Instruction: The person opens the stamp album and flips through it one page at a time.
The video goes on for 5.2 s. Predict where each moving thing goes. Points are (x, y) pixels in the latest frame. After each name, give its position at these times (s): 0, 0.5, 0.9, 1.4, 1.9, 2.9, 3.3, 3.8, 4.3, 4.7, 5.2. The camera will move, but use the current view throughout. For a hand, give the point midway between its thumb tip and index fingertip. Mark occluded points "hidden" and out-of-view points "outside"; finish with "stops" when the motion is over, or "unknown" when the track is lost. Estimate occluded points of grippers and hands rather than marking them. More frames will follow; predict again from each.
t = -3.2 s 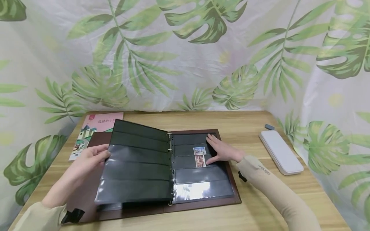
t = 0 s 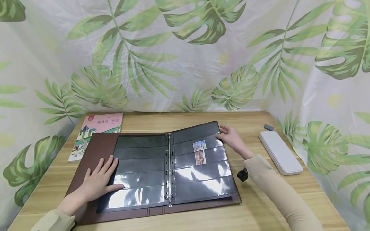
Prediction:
black album page with two stamps: (202, 162) (200, 159) (197, 158) (196, 153) (192, 151) (162, 153) (150, 157) (144, 156) (135, 161) (134, 166) (137, 170)
right hand: (210, 130) (207, 129) (201, 124) (200, 118) (194, 113) (158, 112) (148, 114) (153, 114) (179, 127) (190, 137) unknown

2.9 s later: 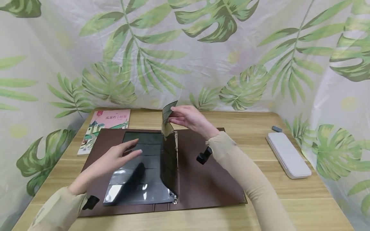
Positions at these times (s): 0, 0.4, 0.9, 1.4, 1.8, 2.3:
black album page with two stamps: (169, 151) (158, 155) (152, 153) (142, 158) (141, 163) (143, 167)
left hand: (134, 145) (141, 131) (137, 132) (119, 140) (111, 149) unknown
right hand: (166, 110) (157, 112) (161, 112) (186, 125) (196, 135) unknown

